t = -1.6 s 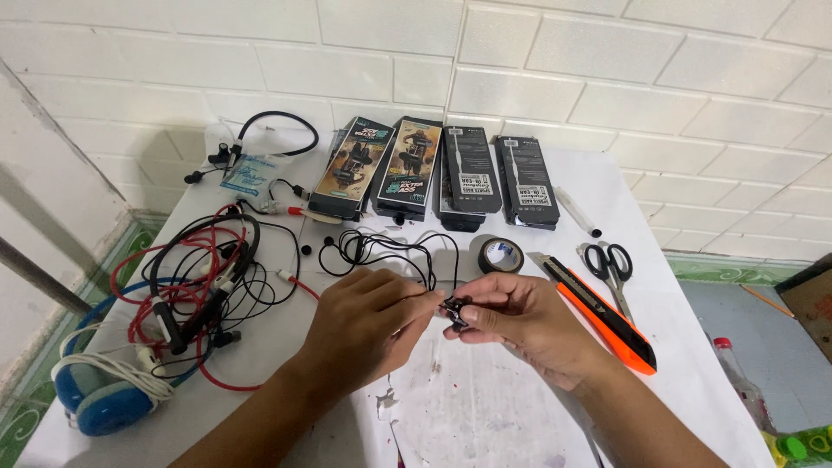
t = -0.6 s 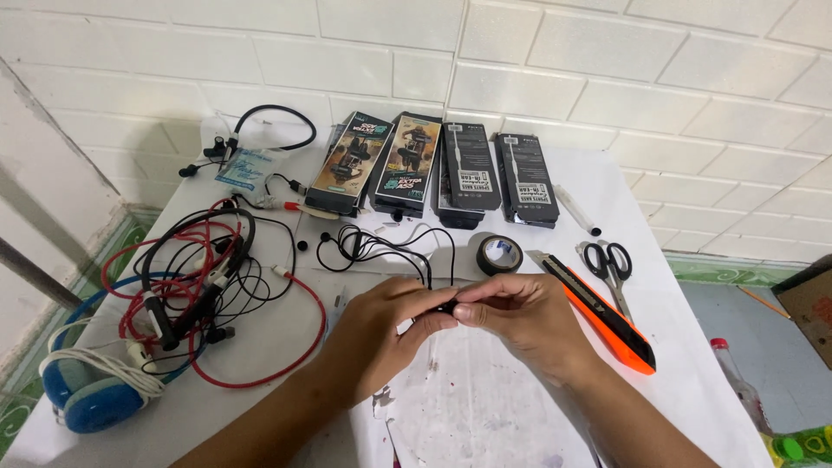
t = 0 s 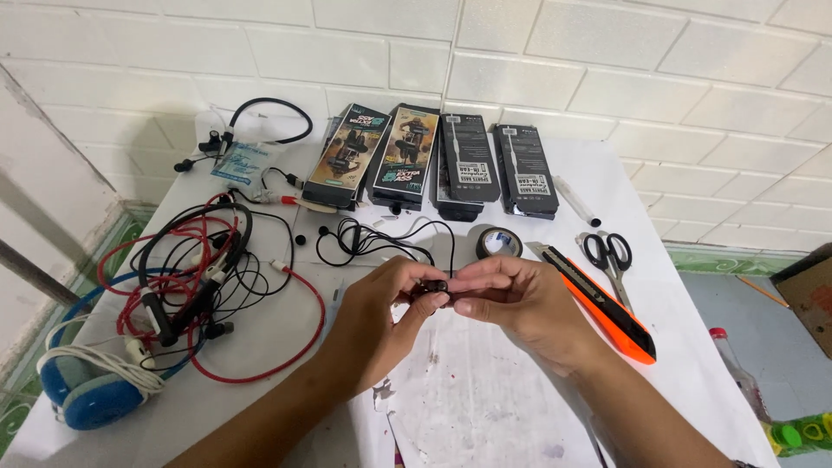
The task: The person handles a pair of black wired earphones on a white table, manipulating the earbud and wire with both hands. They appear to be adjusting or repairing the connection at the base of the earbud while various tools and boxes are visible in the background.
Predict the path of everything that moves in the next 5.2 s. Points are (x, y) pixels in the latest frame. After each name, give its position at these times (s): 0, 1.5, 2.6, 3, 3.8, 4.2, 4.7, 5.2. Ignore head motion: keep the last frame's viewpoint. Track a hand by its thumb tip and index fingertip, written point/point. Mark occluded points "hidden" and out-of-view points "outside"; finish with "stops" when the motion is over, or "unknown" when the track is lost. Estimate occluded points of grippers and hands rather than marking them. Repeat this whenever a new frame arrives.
black wired earphones: (438, 287) (450, 310) (448, 309) (449, 310) (448, 314) (450, 316) stops
small black ear tip: (595, 222) (601, 220) (460, 304) (457, 303) (446, 324) (447, 328) stops
left hand: (442, 299)/(440, 279) (444, 316)/(454, 300) (452, 321)/(452, 300) (452, 319)/(448, 309) (451, 318)/(436, 300) (453, 318)/(438, 297) (454, 323)/(444, 296) (455, 334)/(448, 306)
right hand: (459, 311)/(456, 282) (587, 228)/(597, 204) (466, 316)/(461, 291) (470, 302)/(459, 285) (460, 314)/(453, 306) (471, 309)/(453, 313) (463, 316)/(457, 315) (459, 318)/(456, 319)

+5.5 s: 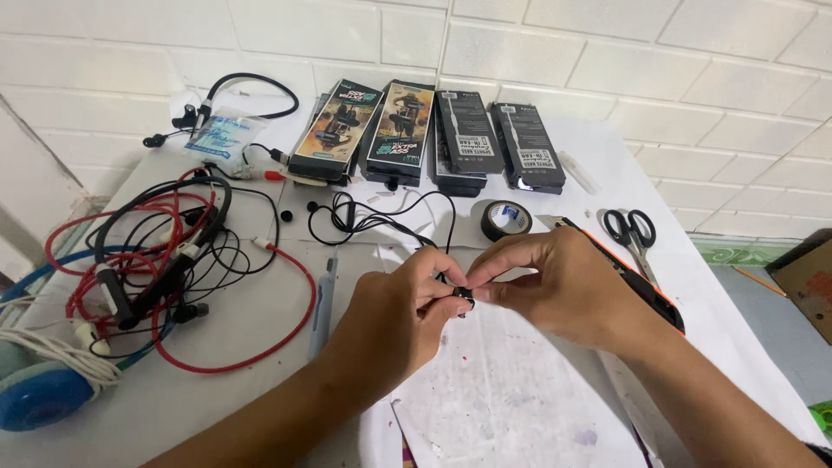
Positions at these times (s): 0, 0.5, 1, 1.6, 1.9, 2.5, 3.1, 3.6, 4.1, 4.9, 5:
small black ear tip: (467, 292) (468, 293) (463, 289) (458, 273) (457, 275) (461, 284) (466, 288) (462, 285) (470, 265) (462, 276) (462, 277)
left hand: (467, 309)/(458, 287) (468, 307)/(457, 289) (460, 301)/(449, 286) (452, 285)/(438, 265) (458, 283)/(440, 262) (462, 298)/(456, 272) (465, 299)/(460, 272) (454, 293)/(451, 262) stops
right hand: (472, 292)/(466, 293) (476, 291)/(464, 291) (476, 285)/(460, 287) (462, 286)/(451, 272) (465, 275)/(448, 277) (469, 283)/(458, 284) (476, 288)/(465, 287) (466, 286)/(449, 287) (477, 274)/(466, 258) (469, 284)/(469, 272) (468, 286)/(467, 283)

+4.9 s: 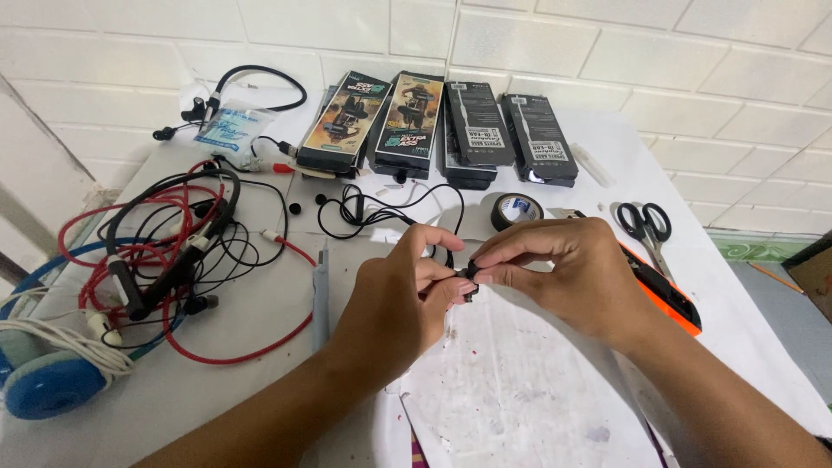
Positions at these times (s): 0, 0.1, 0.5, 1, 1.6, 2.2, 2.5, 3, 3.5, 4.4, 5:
left hand: (470, 285)/(459, 252) (465, 285)/(458, 252) (465, 286)/(460, 255) (462, 286)/(455, 249) (470, 291)/(461, 247) (474, 294)/(471, 256) (473, 294)/(474, 257) (474, 294)/(478, 254) (473, 283)/(467, 252) (467, 287)/(466, 260) (469, 277)/(459, 249)
right hand: (479, 277)/(479, 264) (478, 279)/(477, 276) (478, 281)/(473, 281) (476, 282)/(469, 280) (487, 292)/(479, 275) (485, 286)/(472, 264) (485, 287)/(471, 267) (484, 282)/(471, 260) (488, 276)/(484, 271) (485, 288)/(471, 274) (478, 272)/(462, 268)

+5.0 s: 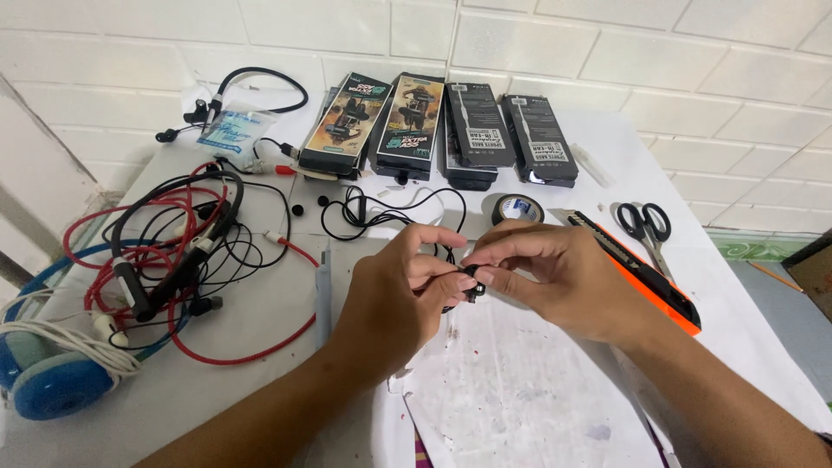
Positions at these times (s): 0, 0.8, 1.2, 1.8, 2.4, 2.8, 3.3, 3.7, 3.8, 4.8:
black wired earphones: (471, 279) (474, 278) (474, 276) (475, 274) (479, 276) (477, 278) (466, 273) (462, 271) (464, 270) (466, 254)
small black ear tip: (472, 270) (478, 269) (479, 265) (480, 261) (485, 267) (484, 267) (475, 259) (468, 254) (469, 255) (475, 235)
left hand: (471, 278)/(460, 250) (465, 280)/(468, 236) (467, 273)/(464, 234) (465, 273)/(466, 239) (468, 282)/(470, 242) (469, 283)/(470, 242) (464, 278)/(466, 240) (456, 278)/(465, 244) (455, 278)/(466, 244) (458, 252)/(463, 235)
right hand: (480, 273)/(464, 269) (481, 278)/(478, 275) (476, 278)/(473, 270) (477, 282)/(472, 262) (484, 282)/(475, 251) (478, 276)/(480, 257) (475, 265)/(484, 250) (471, 262)/(489, 258) (473, 261)/(490, 258) (483, 264)/(486, 227)

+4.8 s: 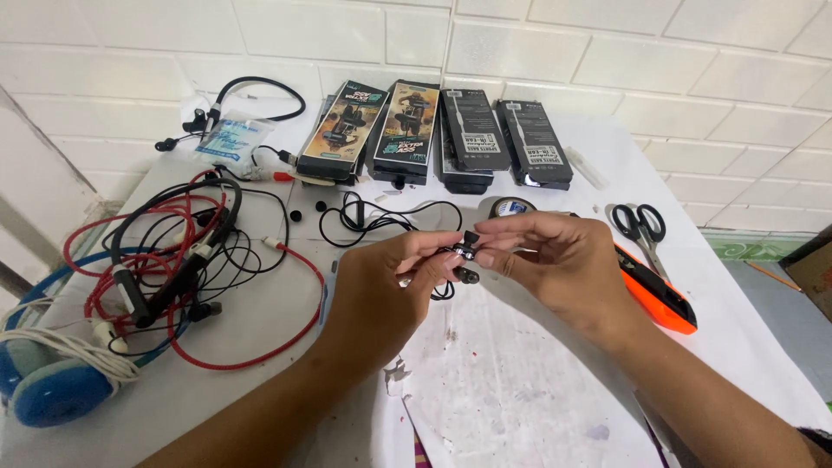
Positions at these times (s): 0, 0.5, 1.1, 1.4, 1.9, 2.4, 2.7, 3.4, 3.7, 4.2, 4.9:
black wired earphones: (462, 256) (457, 261) (461, 262) (469, 268) (466, 277) (465, 277) (466, 278) (428, 271) stops
small black ear tip: (471, 238) (468, 242) (474, 248) (476, 256) (506, 215) (491, 231) (492, 232) (482, 258) (479, 258) (472, 255) (458, 250)
left hand: (454, 255)/(459, 237) (455, 259)/(454, 242) (460, 262)/(461, 243) (468, 267)/(464, 255) (465, 274)/(466, 265) (463, 283)/(463, 270) (464, 277)/(465, 268) (478, 272)/(474, 249) (471, 269)/(472, 256) (468, 263)/(461, 264) (447, 254)/(438, 252)
right hand: (479, 266)/(482, 230) (469, 278)/(473, 238) (474, 276)/(478, 244) (479, 263)/(481, 250) (510, 219)/(510, 214) (494, 231)/(492, 234) (498, 226)/(493, 239) (490, 250)/(498, 277) (487, 255)/(491, 282) (482, 249)/(486, 267) (463, 268)/(467, 253)

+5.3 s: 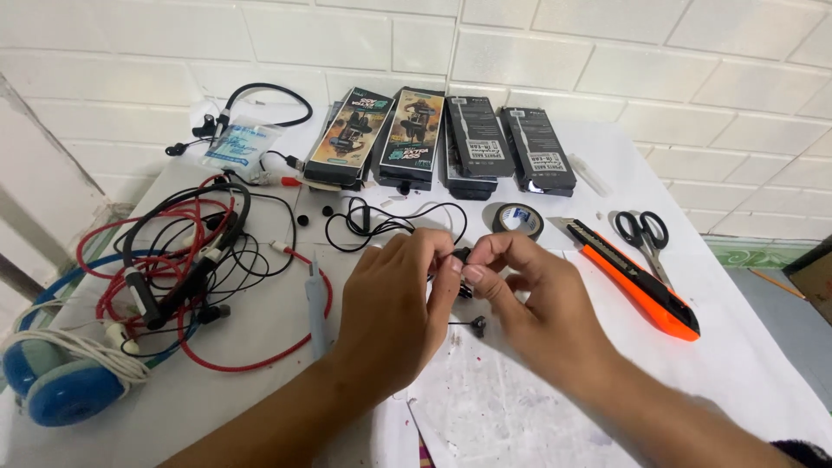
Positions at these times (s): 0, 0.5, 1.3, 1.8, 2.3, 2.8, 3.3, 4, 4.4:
black wired earphones: (430, 277) (430, 277) (430, 277) (430, 277) (446, 287) (465, 291) (476, 280) (481, 284) (481, 275)
small black ear tip: (462, 255) (462, 256) (462, 260) (480, 248) (492, 267) (483, 273) (488, 260) (498, 263) (495, 261)
left hand: (449, 263)/(446, 263) (453, 265)/(458, 267) (449, 268)/(459, 265) (466, 260)/(468, 259) (453, 301)/(455, 270) (475, 295)/(473, 280) (488, 281)/(474, 276) (495, 283)/(480, 284) (489, 279)/(475, 278)
right hand: (468, 269)/(469, 272) (466, 275)/(476, 268) (468, 279)/(470, 285) (478, 270)/(471, 238) (496, 279)/(495, 261) (484, 290)/(484, 276) (497, 276)/(495, 261) (508, 269)/(494, 268) (507, 271)/(497, 264)

